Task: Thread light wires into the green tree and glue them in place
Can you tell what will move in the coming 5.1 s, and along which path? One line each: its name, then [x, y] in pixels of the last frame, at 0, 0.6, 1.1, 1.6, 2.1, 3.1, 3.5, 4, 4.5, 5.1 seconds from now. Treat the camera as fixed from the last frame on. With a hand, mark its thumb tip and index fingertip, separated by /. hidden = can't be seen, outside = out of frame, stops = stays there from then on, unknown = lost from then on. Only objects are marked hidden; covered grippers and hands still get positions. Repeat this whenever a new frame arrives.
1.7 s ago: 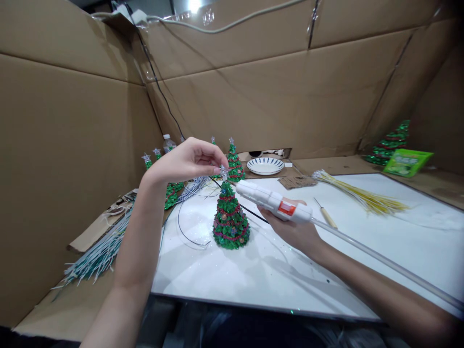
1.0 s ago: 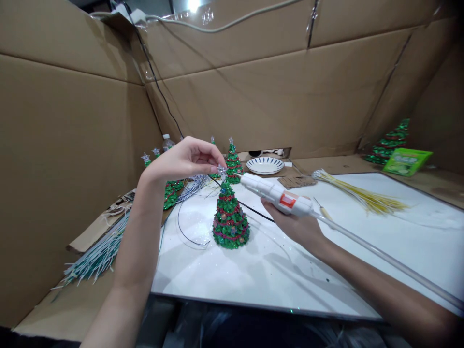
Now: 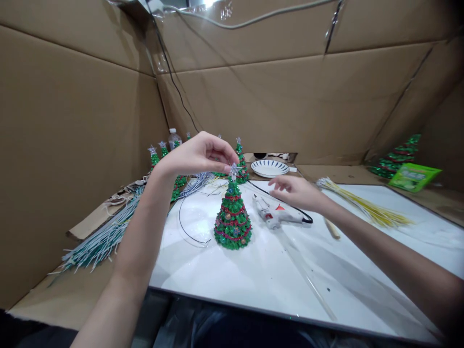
left hand: [233, 173]/[239, 167] [233, 174]/[236, 164] [233, 174]/[236, 166] [232, 175]/[236, 168] [231, 176]/[237, 169] [231, 177]/[229, 178] [230, 177]/[229, 179] stops
right hand: [272, 194]/[269, 190] [235, 171]/[235, 176] [234, 171]/[234, 178] [234, 173]/[235, 179] [235, 173]/[238, 181] [230, 174]/[239, 181] stops

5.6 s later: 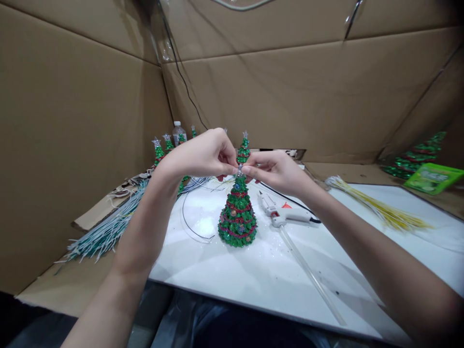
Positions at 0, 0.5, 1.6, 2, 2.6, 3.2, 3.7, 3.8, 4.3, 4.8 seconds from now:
left hand: [236, 173]/[232, 178] [238, 173]/[236, 177] [234, 169]/[230, 174] [198, 167]/[200, 166] [184, 161]/[203, 156] [213, 159]/[206, 165] [233, 167]/[238, 168] [235, 170]/[237, 172] [238, 174]/[232, 176] [237, 173]/[232, 176]

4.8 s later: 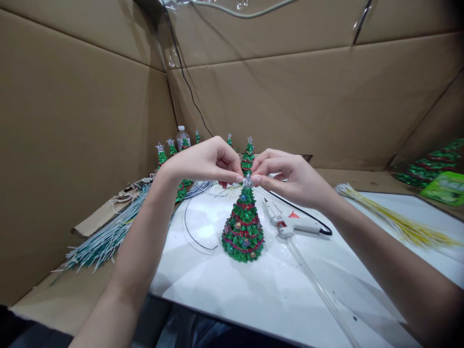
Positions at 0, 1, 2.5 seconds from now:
right hand: [252, 183]/[257, 187] [254, 180]/[255, 184] [283, 194]/[271, 187]

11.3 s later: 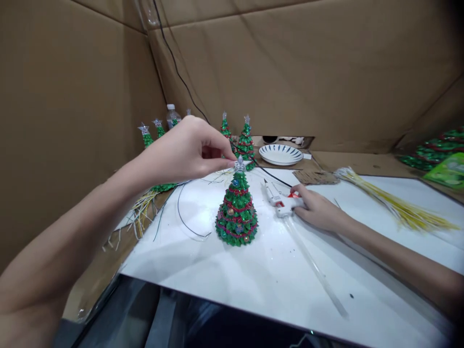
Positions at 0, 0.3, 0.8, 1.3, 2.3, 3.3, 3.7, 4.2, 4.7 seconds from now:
left hand: [235, 165]/[231, 169] [233, 165]/[232, 172] [226, 176]/[248, 149] [246, 171]/[251, 162] [252, 167]/[250, 168] [149, 163]/[147, 160] [157, 164]/[154, 161] [158, 159]/[154, 156] [153, 157]/[150, 153]
right hand: [297, 205]/[292, 194] [295, 205]/[291, 195] [302, 205]/[295, 197] [341, 194]/[333, 184] [358, 187]/[353, 181] [381, 180]/[380, 173] stops

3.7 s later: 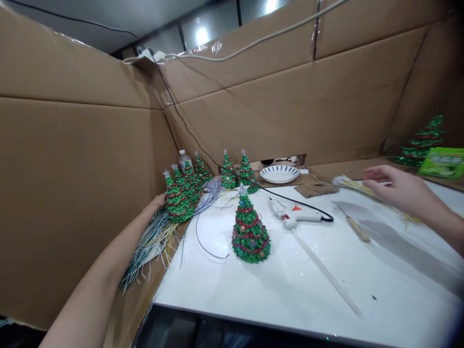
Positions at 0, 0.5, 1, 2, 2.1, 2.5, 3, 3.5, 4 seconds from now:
thin white wire: hidden hidden hidden [126, 191] [124, 187] [125, 162] [196, 137] [205, 157] [197, 203]
thin gray-green wire: hidden hidden hidden [129, 192] [127, 188] [131, 155] [203, 132] [213, 149] [273, 109]
left hand: [175, 199]/[172, 197] [176, 195]/[172, 193] [172, 194]/[168, 191] [110, 153]/[114, 147] [101, 139]/[104, 133] [97, 69]/[95, 69] [171, 21]/[172, 45] [171, 58]/[176, 89] [210, 157]/[210, 152]
right hand: [365, 183]/[363, 175] [366, 182]/[363, 175] [367, 184]/[364, 175] [370, 182]/[369, 175] [369, 181]/[369, 175] [344, 170]/[341, 165] [228, 155]/[225, 145] [208, 156]/[213, 167] [264, 130]/[261, 135]

